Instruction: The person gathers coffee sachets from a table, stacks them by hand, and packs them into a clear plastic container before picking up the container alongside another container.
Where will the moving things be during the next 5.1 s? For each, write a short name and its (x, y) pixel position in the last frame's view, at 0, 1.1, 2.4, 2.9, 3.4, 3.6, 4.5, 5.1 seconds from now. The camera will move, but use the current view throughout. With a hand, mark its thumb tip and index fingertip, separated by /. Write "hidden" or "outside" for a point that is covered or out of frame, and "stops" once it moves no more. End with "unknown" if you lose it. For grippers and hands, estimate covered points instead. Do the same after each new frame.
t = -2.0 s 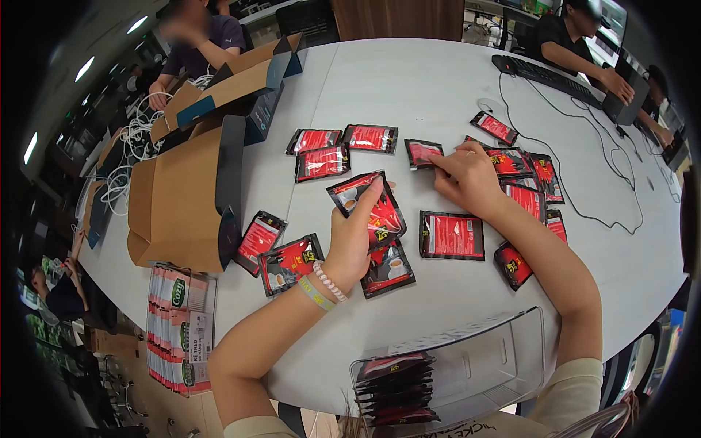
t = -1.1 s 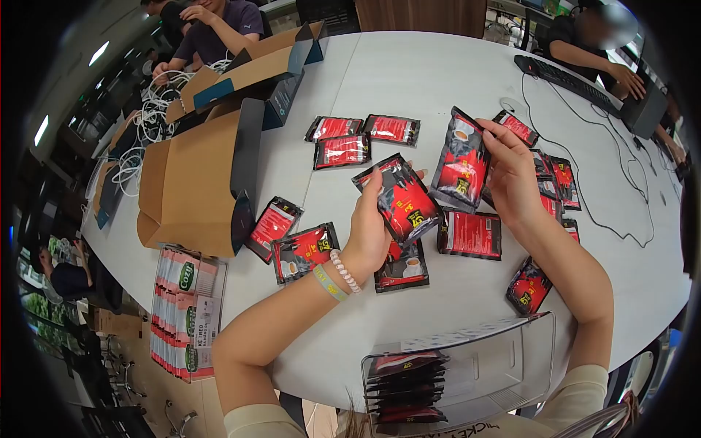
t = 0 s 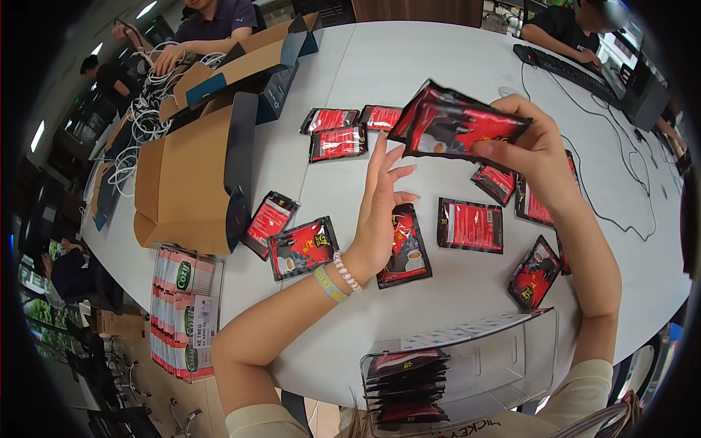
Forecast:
stack of red and black coffee sachets: (458, 126) (392, 174) (418, 180) (420, 183) (414, 190) (410, 193) (348, 179) (398, 196)
red and black coffee sachet: (470, 226) (471, 225) (421, 175) hidden hidden hidden hidden hidden
red and black coffee sachet: (403, 247) (403, 247) (403, 247) (403, 247) (403, 247) (403, 247) (415, 195) (414, 201)
left hand: (374, 168)/(391, 143) (381, 173)/(416, 168) (436, 194)/(403, 152) (455, 218)/(415, 153) (415, 189)/(437, 186) (406, 185)/(426, 177) (322, 148)/(337, 137) (401, 169)/(388, 146)
right hand: (477, 144)/(480, 121) (474, 238)/(454, 161) (435, 215)/(418, 194) (430, 235)/(422, 163) (428, 240)/(424, 185) (425, 243)/(419, 187) (431, 233)/(424, 216) (443, 220)/(441, 214)

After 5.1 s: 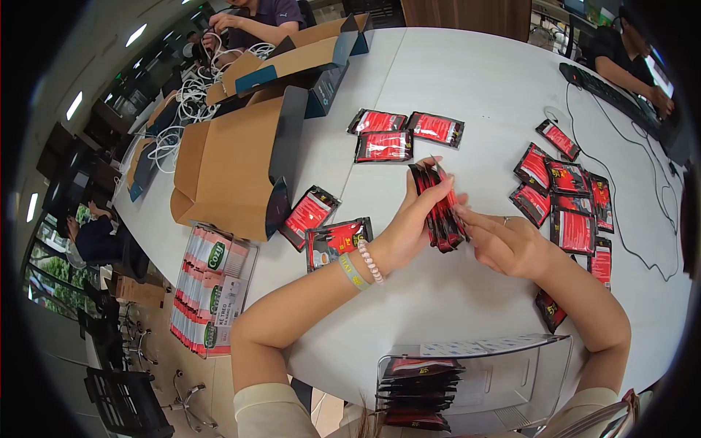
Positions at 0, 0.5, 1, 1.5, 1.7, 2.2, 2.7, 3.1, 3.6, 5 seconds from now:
stack of red and black coffee sachets: (438, 206) (450, 213) (468, 228) (488, 217) (467, 196) (469, 200) (473, 207) (459, 222) (439, 202) (455, 212)
red and black coffee sachet: (338, 243) (338, 243) (338, 243) (338, 243) (330, 249) (335, 232) (329, 234) (404, 170) (460, 195) hidden
left hand: (444, 180)/(433, 155) (470, 205)/(459, 169) (479, 239)/(463, 177) (484, 257)/(491, 206) (498, 244)/(481, 184) (487, 249)/(473, 178) (489, 254)/(477, 179) (481, 238)/(463, 162) (426, 162)/(453, 161) (470, 206)/(424, 154)
right hand: (478, 235)/(477, 228) (457, 260)/(471, 222) (378, 256)/(381, 223) (342, 266)/(320, 235) (344, 265)/(329, 236) (343, 244)/(329, 235) (347, 254)/(323, 243) (433, 230)/(394, 213) (471, 222)/(472, 207) (462, 247)/(457, 182)

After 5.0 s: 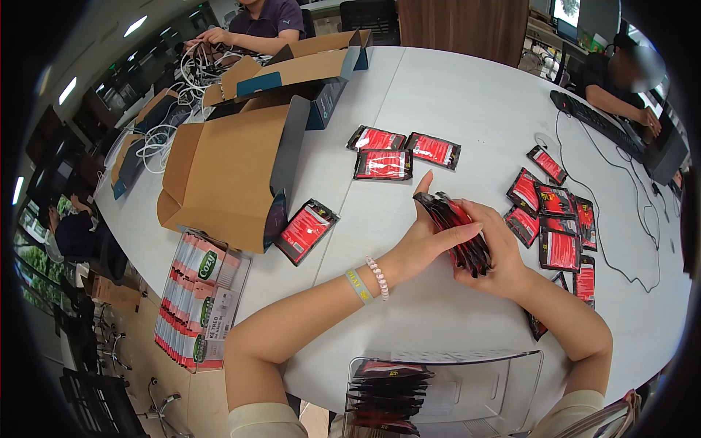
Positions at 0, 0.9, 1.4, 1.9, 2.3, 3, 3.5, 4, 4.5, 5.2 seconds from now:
stack of red and black coffee sachets: (457, 232) (460, 243) (457, 248) (459, 243) (434, 212) (437, 218) (418, 208) (427, 214) (459, 231) (475, 246)
red and black coffee sachet: (522, 226) (522, 226) (522, 226) (522, 226) (522, 226) (510, 221) (480, 194) (490, 198) (499, 208) (489, 244)
left hand: (473, 227)/(426, 175) (473, 219)/(468, 197) (481, 241)/(468, 201) (484, 251)/(479, 222) (450, 199)/(446, 190) (446, 194)/(446, 181) (417, 178)/(423, 183) (439, 192)/(436, 179) (481, 267)/(460, 178) (484, 299)/(482, 202)
right hand: (460, 265)/(463, 204) (447, 277)/(470, 197) (446, 295)/(467, 192) (448, 288)/(469, 195) (500, 253)/(502, 186) (521, 235)/(505, 199) (486, 235)/(477, 213) (515, 193)/(508, 182) (516, 195)/(509, 192) (491, 232)/(490, 225)

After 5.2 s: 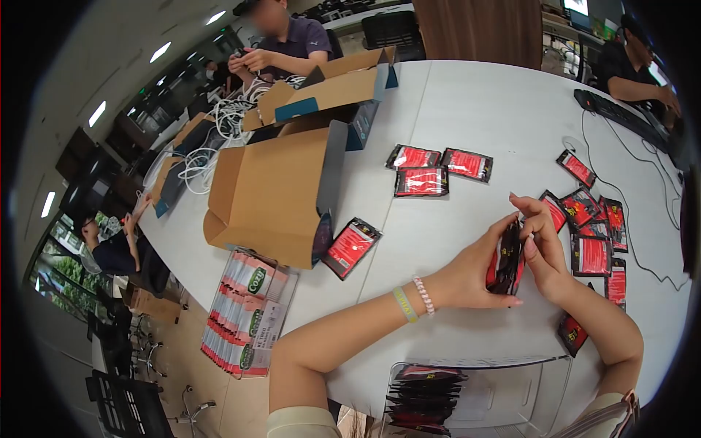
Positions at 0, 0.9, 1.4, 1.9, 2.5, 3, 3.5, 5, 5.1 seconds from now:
stack of red and black coffee sachets: (507, 256) (502, 235) (504, 244) (502, 242) (494, 243) (507, 237) (549, 402) (485, 387) (485, 387)
left hand: (517, 306)/(513, 213) (508, 249)/(469, 183) (514, 252)/(493, 210) (514, 251)/(486, 201) (503, 230)/(493, 226) (516, 251)/(496, 218) (494, 224)/(482, 207) (483, 235)/(452, 199) (444, 245)/(411, 207)
right hand: (522, 242)/(520, 235) (495, 279)/(493, 236) (490, 266)/(503, 215) (491, 269)/(498, 221) (477, 284)/(494, 221) (493, 276)/(499, 225) (520, 422)/(541, 379) (542, 255)/(549, 215) (536, 246)/(536, 208)

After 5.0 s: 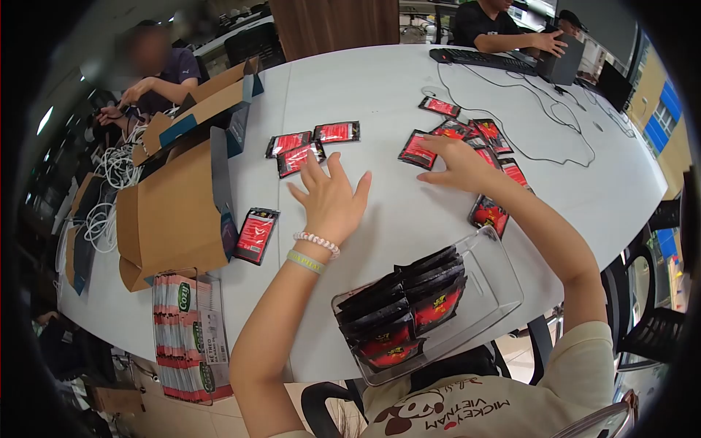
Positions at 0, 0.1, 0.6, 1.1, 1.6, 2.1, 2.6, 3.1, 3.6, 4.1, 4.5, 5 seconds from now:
red and black coffee sachet: (419, 149) (417, 147) (383, 142) (381, 151) (378, 144) (377, 145) (373, 156) hidden hidden hidden hidden hidden
red and black coffee sachet: (255, 235) (255, 235) (320, 200) (315, 215) (322, 168) (351, 161) (369, 167) hidden hidden hidden hidden hidden
red and black coffee sachet: (298, 159) (298, 159) (298, 159) (298, 159) (298, 159) (298, 159) (298, 159) (298, 159) (295, 157) (280, 159) (346, 173) (378, 165)
small stack of red and black coffee sachets: hidden hidden hidden hidden hidden hidden hidden (378, 158) (396, 165) (298, 119) (340, 142) (372, 168)
red and black coffee sachet: (490, 215) (490, 215) (490, 215) (490, 215) (490, 215) (490, 215) (490, 215) (490, 215) (419, 178) (431, 173) stops
left hand: (365, 172)/(329, 156) (335, 195)/(297, 175) (341, 203)/(306, 183) (333, 221)/(293, 198) (307, 143)/(323, 153) (340, 137)/(353, 135) (384, 148)/(387, 144) (382, 164)/(378, 139) (418, 183)/(396, 129) (336, 111)/(294, 85) (357, 140)/(354, 122) (385, 165)/(376, 141)
right hand: (427, 175)/(420, 142) (419, 171)/(407, 141) (405, 151)/(386, 121) (392, 151)/(386, 132) (388, 147)/(385, 139) (394, 138)/(385, 140) (382, 157)/(379, 158) (391, 126)/(391, 127) (333, 149)/(314, 151) (325, 164)/(318, 159) (381, 170)/(376, 166) (377, 142)/(374, 134)

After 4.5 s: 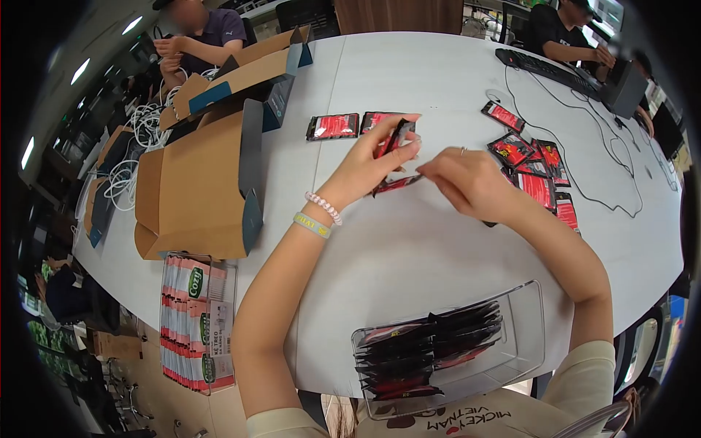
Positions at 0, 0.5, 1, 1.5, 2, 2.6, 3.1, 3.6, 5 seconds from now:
red and black coffee sachet: (396, 184) (435, 177) hidden hidden hidden hidden hidden hidden hidden
small stack of red and black coffee sachets: (394, 143) (426, 179) (415, 175) (422, 178) (418, 180) (426, 180) (570, 262) (470, 350) hidden
left hand: (415, 146)/(413, 121) (442, 182)/(434, 147) (398, 138)/(425, 139) (408, 139)/(436, 147) (406, 130)/(439, 147) (450, 176)/(404, 136) (523, 276)/(526, 163) (503, 333)/(499, 278) (458, 375)/(512, 287)
right hand: (435, 186)/(432, 181) (436, 150)/(435, 140) (425, 218)/(414, 130) (427, 219)/(418, 129) (424, 224)/(416, 131) (438, 210)/(427, 148) (583, 280)/(605, 238) (482, 379)/(469, 363) (499, 222)/(488, 181)

